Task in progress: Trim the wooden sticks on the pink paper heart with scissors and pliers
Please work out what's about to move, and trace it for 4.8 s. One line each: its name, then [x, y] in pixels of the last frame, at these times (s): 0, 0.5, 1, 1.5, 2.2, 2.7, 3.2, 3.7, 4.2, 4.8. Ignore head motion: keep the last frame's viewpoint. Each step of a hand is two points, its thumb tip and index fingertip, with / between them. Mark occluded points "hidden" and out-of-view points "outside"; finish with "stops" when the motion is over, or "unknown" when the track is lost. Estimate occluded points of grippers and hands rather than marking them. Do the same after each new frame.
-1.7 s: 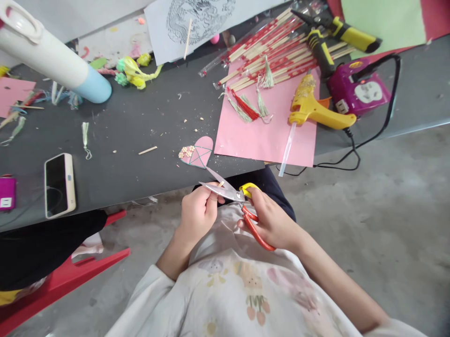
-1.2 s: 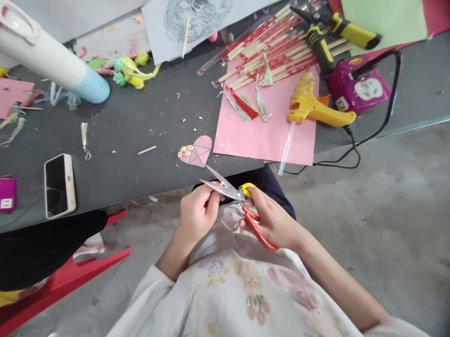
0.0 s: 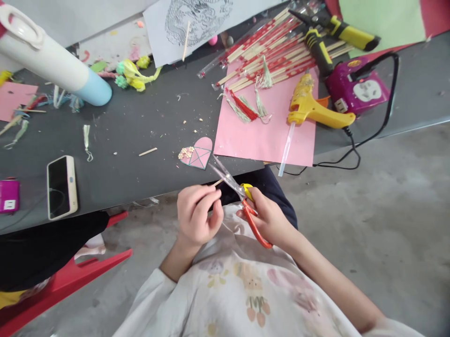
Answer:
scissors with red and yellow handles: [241, 194] [234, 188] [234, 183] [233, 184] [230, 184] [230, 183] [229, 183] [229, 184] [232, 186] [238, 192]
long wooden stick: [214, 185] [194, 176] [195, 171] [197, 172] [195, 174] [195, 173] [194, 173] [194, 174] [196, 177] [208, 192]
left hand: [217, 201]/[221, 194] [250, 226]/[243, 216] [259, 226]/[235, 199] [257, 235]/[232, 187] [245, 232]/[229, 177] [246, 232]/[231, 179] [245, 232]/[231, 179] [245, 232]/[231, 181] [242, 242]/[235, 182] [215, 193]/[215, 188]
right hand: [238, 208]/[242, 198] [229, 201]/[231, 197] [226, 196]/[229, 194] [225, 193]/[227, 193] [222, 207]/[227, 192] [226, 214]/[228, 201] [224, 213]/[228, 201] [223, 212]/[228, 202] [233, 207]/[235, 199] [248, 213]/[247, 200]

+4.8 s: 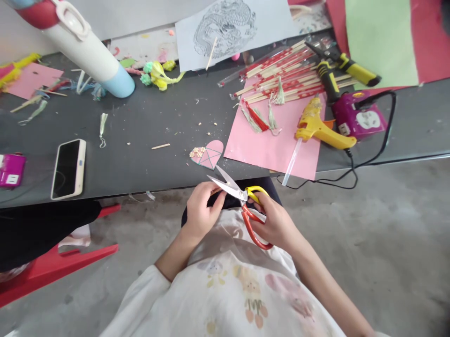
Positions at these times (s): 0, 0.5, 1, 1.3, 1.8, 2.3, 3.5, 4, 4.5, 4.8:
scissors with red and yellow handles: [242, 196] [241, 198] [241, 197] [242, 198] [241, 198] [242, 197] [248, 188] [242, 186] stops
long wooden stick: [214, 191] [217, 193] [218, 192] [218, 192] [218, 192] [219, 190] [214, 178] [207, 176] stops
left hand: [221, 193]/[222, 188] [219, 191]/[223, 192] [219, 191]/[224, 196] [219, 192]/[224, 195] [219, 192]/[223, 193] [220, 191]/[223, 199] [264, 236]/[251, 184] [261, 227]/[251, 183] [261, 223]/[251, 181] [259, 223]/[248, 180]
right hand: [249, 217]/[250, 204] [241, 216]/[246, 203] [240, 217]/[246, 202] [239, 216]/[247, 207] [238, 216]/[249, 211] [240, 216]/[245, 203] [242, 200]/[248, 204] [235, 201]/[240, 200] [232, 199]/[239, 200] [231, 199]/[238, 201]

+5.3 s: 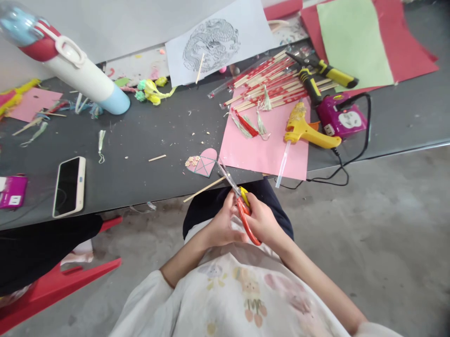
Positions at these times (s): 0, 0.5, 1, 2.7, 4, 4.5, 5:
scissors with red and yellow handles: [238, 194] [242, 196] [242, 198] [243, 192] [237, 191] [252, 193] [246, 197]
long wooden stick: [205, 189] [216, 193] [220, 192] [207, 184] [204, 182] [221, 186] [222, 192]
left hand: [249, 242]/[240, 186] [221, 194]/[220, 188] [220, 193]/[221, 195] [265, 236]/[253, 196] [255, 230]/[248, 191] [221, 199]/[223, 193] [220, 190]/[225, 192]
right hand: [233, 207]/[241, 206] [240, 214]/[249, 206] [239, 219]/[246, 204] [238, 204]/[241, 207] [231, 210]/[238, 206] [246, 209]/[253, 197] [242, 224]/[250, 200]

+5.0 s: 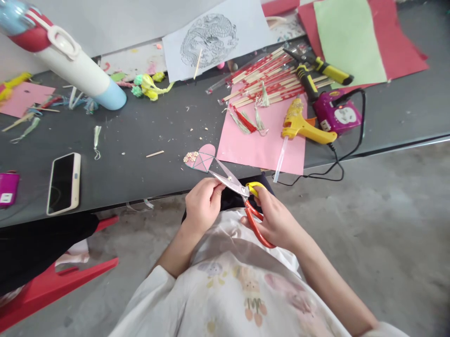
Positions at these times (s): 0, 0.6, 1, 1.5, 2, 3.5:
scissors with red and yellow handles: [245, 192] [243, 194] [240, 195] [242, 195] [242, 196] [232, 171]
long wooden stick: [221, 186] [220, 188] [219, 188] [220, 190] [221, 190] [199, 158]
left hand: [219, 185]/[223, 186] [218, 186]/[222, 187] [219, 187]/[221, 188] [218, 190]/[223, 192] [219, 189]/[223, 194] [201, 157]/[208, 172]
right hand: [240, 218]/[248, 195] [241, 221]/[246, 198] [238, 213]/[247, 206] [238, 218]/[245, 198] [241, 212]/[248, 204] [228, 194]/[237, 174]

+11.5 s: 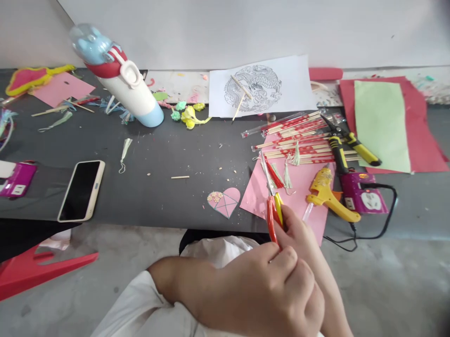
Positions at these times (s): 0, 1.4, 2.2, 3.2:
scissors with red and yellow handles: [273, 195] [249, 179] [248, 176] [248, 176]
white paper with dragon drawing: [257, 88] [257, 88] [263, 71] [260, 74]
left hand: [302, 284]/[297, 285] [249, 149]/[244, 153] [248, 100]/[249, 83] [248, 106]/[249, 93]
right hand: [271, 217]/[269, 217] [267, 189]/[265, 192] [272, 182]/[272, 192] [305, 111]/[302, 114]

